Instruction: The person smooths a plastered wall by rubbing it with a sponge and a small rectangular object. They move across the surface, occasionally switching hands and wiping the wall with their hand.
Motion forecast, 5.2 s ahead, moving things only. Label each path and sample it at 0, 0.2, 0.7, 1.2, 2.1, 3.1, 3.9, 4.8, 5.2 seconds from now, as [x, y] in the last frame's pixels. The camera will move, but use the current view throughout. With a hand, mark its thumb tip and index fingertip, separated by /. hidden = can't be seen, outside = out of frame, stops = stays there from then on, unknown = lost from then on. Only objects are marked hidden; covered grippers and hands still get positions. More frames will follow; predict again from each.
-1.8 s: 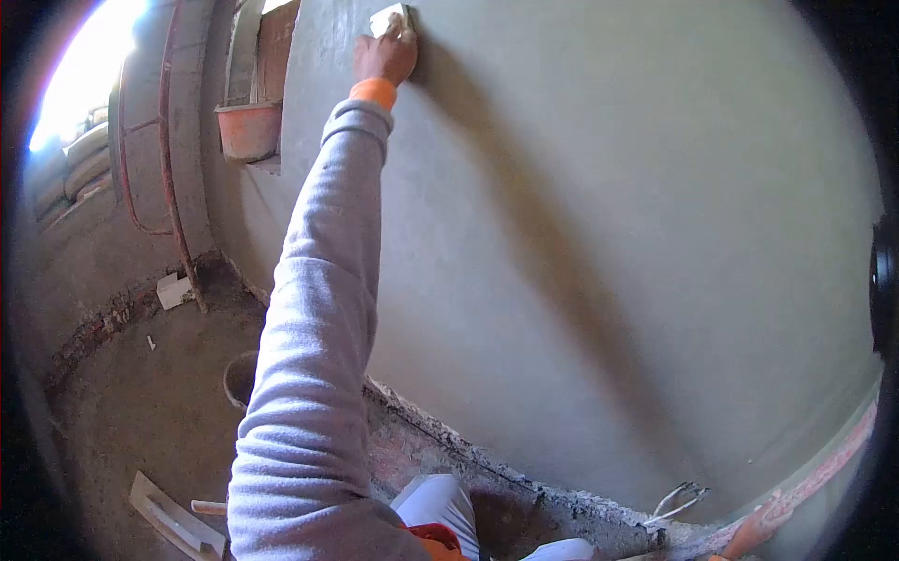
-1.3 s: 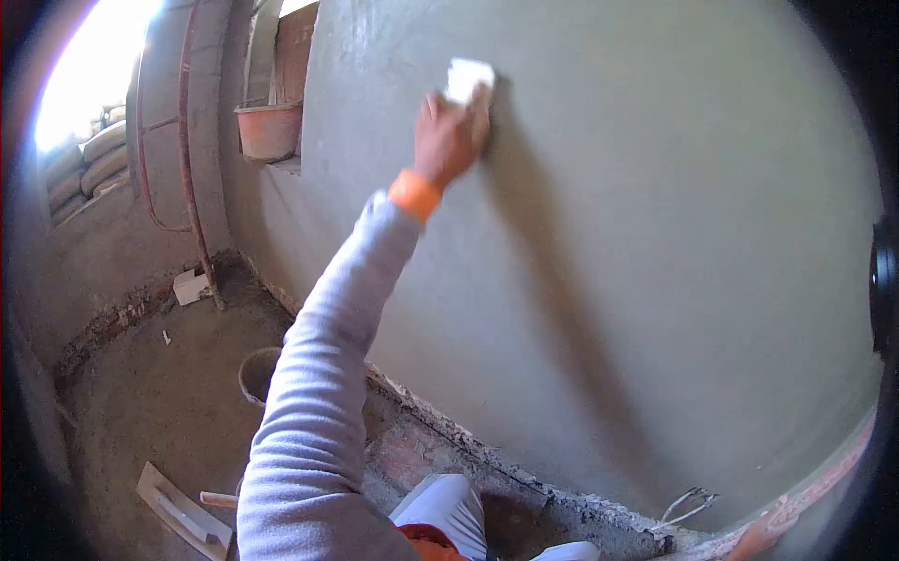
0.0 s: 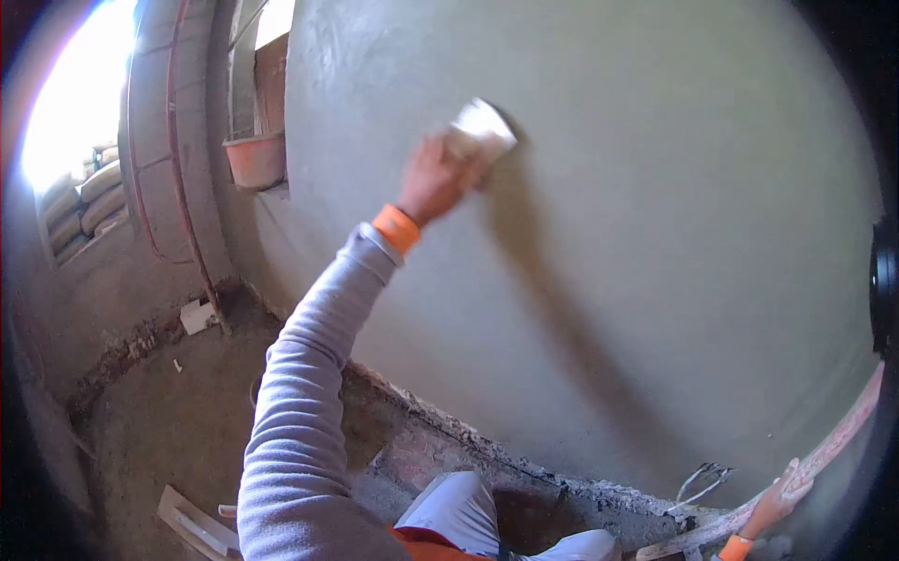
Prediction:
white rectangular sponge: [480, 132] [438, 40] [441, 81] [517, 148] [504, 100] [630, 344] [497, 231] [423, 403] [449, 414]
left hand: [473, 162]/[491, 135] [465, 73]/[465, 47] [449, 108]/[447, 86] [509, 185]/[508, 162] [514, 133]/[513, 101] [609, 364]/[637, 349] [493, 259]/[504, 234] [432, 416]/[416, 398] [430, 408]/[455, 399]

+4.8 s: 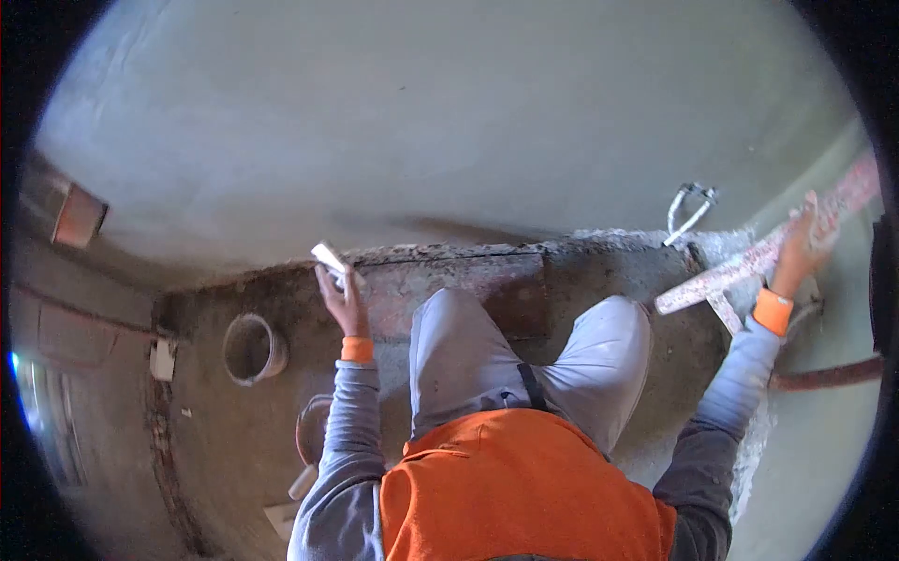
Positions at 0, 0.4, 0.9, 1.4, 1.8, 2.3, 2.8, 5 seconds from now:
white rectangular sponge: [333, 262] [343, 264] [348, 342] [378, 391] [372, 395] [339, 337] [270, 220] [63, 131]
left hand: [348, 270]/[324, 261] [320, 273]/[340, 244] [355, 344]/[361, 335] [393, 391]/[379, 395] [388, 396]/[363, 402] [353, 330]/[336, 340] [279, 213]/[263, 228] [66, 125]/[61, 132]
right hand: [808, 194]/[820, 205] [803, 193]/[820, 201] [796, 186]/[805, 200] [801, 189]/[816, 199] [802, 186]/[824, 197] [805, 186]/[824, 198] [812, 193]/[827, 202] [811, 214]/[826, 206]

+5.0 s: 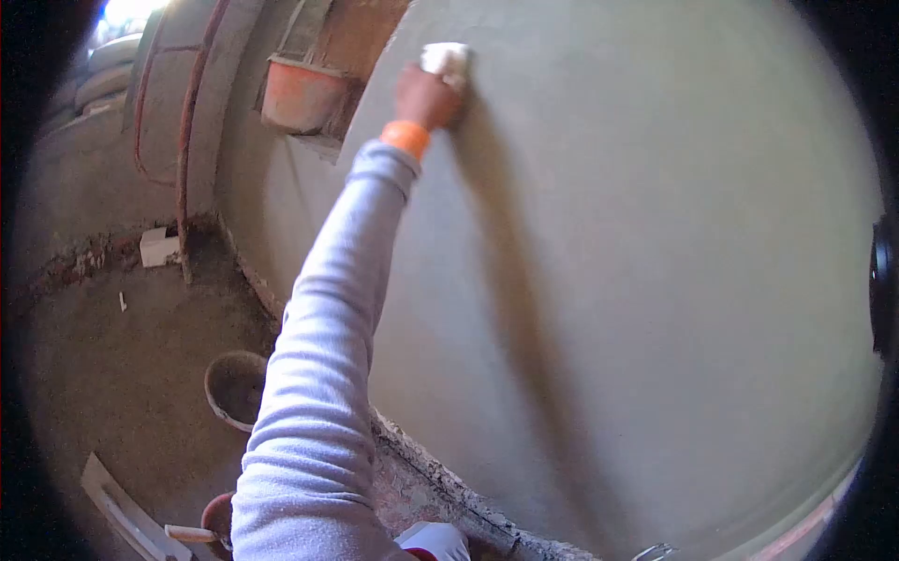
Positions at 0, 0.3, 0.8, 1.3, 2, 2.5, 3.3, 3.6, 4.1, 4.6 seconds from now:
white rectangular sponge: [444, 65] [591, 62] [644, 71] [674, 135] [652, 71] [577, 113] [578, 184] [611, 341] [613, 369] [578, 332]
left hand: [455, 72]/[439, 58] [586, 84]/[587, 65] [635, 97]/[642, 74] [666, 146]/[688, 120] [654, 101]/[658, 73] [566, 130]/[570, 98] [579, 233]/[585, 200] [596, 352]/[630, 347] [598, 383]/[623, 365] [568, 342]/[588, 316]

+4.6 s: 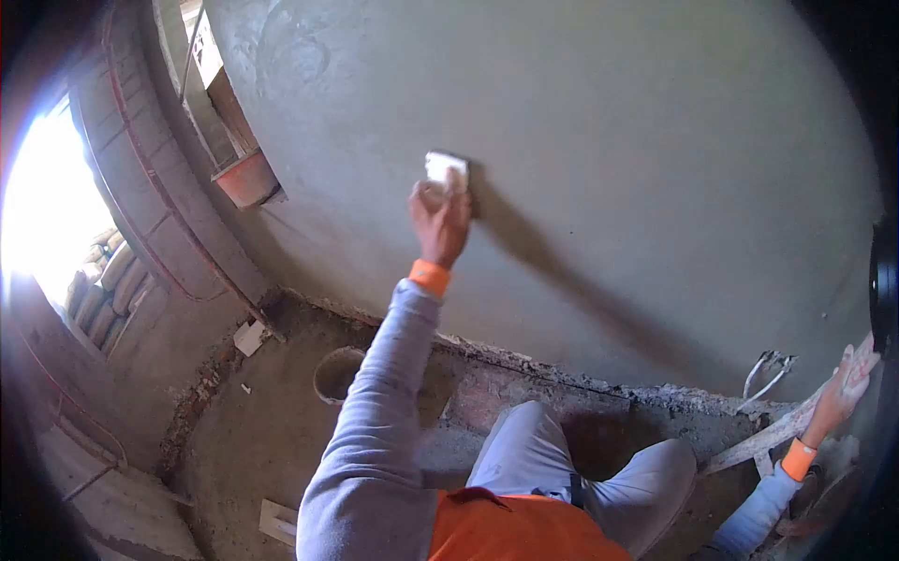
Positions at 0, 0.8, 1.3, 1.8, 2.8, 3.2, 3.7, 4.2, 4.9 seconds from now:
white rectangular sponge: [447, 177] [434, 188] [415, 240] [448, 283] [603, 379] [603, 399] [783, 322] [780, 259] [641, 254]
left hand: [450, 189]/[437, 162] [439, 199]/[418, 181] [441, 239]/[420, 229] [466, 284]/[438, 274] [594, 394]/[596, 326] [582, 413]/[623, 351] [439, 152]/[398, 139] [425, 137]/[395, 125] [429, 136]/[395, 126]
right hand: [850, 349]/[860, 358] [851, 355]/[865, 361] [850, 352]/[867, 356] [849, 347]/[858, 364] [656, 402]/[628, 405] [637, 414]/[586, 403] [770, 338]/[790, 330] [758, 273]/[772, 270] [661, 278]/[681, 266]

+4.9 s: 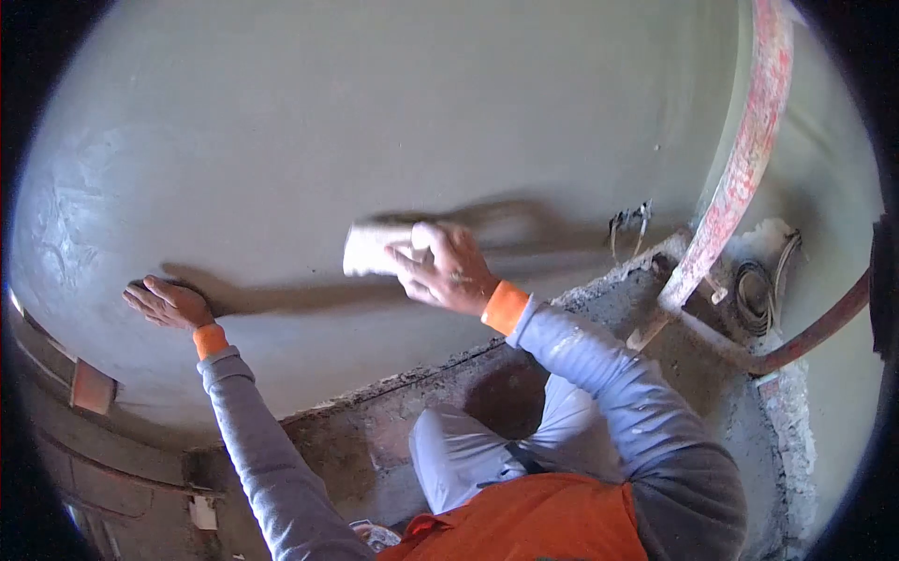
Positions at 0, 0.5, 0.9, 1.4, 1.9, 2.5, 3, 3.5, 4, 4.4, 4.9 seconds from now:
white rectangular sponge: [379, 250] [610, 144] [652, 163] [621, 194] [597, 211] [597, 232] [555, 254] [552, 248] [529, 183] [517, 329] [474, 226]
right hand: [420, 254]/[431, 229] [588, 169]/[614, 151] [624, 176]/[641, 165] [598, 214]/[627, 195] [576, 234]/[604, 211] [575, 246]/[602, 230] [536, 272]/[559, 255] [538, 269]/[566, 253] [499, 216]/[543, 186] [513, 314]/[534, 315] [454, 254]/[491, 231]

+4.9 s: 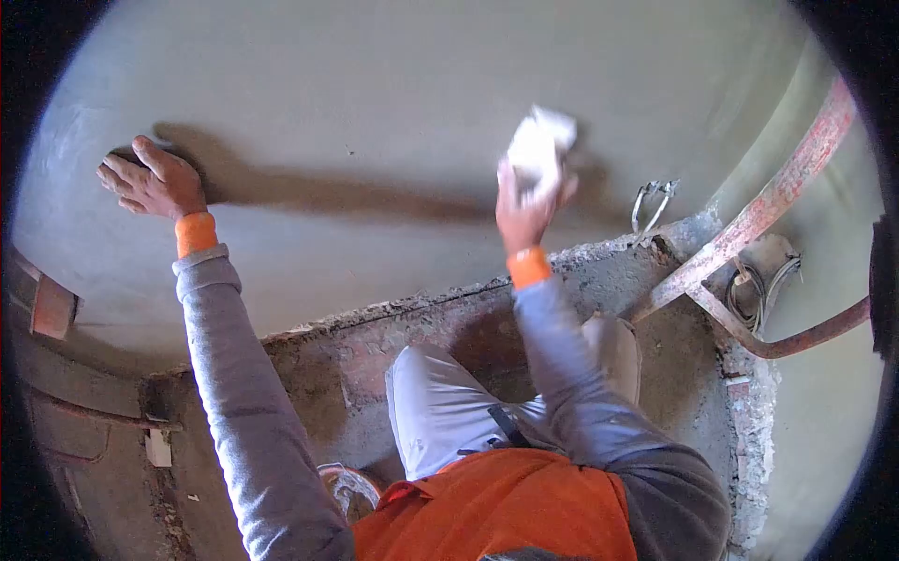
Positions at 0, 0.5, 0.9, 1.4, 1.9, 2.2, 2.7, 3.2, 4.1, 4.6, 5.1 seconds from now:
white rectangular sponge: [538, 147] [628, 92] [476, 259] [561, 46] [383, 165] [363, 152] [333, 1] [363, 304] outside [432, 86] outside
left hand: [140, 137]/[109, 154] [146, 136]/[109, 153] [230, 247]/[191, 238] [498, 363]/[478, 327] [480, 411]/[442, 378] [494, 413]/[453, 376] [485, 411]/[436, 374] [494, 432]/[445, 397] [483, 370]/[443, 329] [475, 367]/[440, 322] [485, 344]/[458, 301]
right hand: [510, 172]/[555, 158] [601, 117]/[641, 98] [493, 261]/[477, 251] [538, 97]/[575, 50] [423, 180]/[401, 145] [406, 177]/[381, 138] [331, 46]/outside [372, 301]/[352, 289] outside [468, 132]/[452, 82] [549, 15]/outside

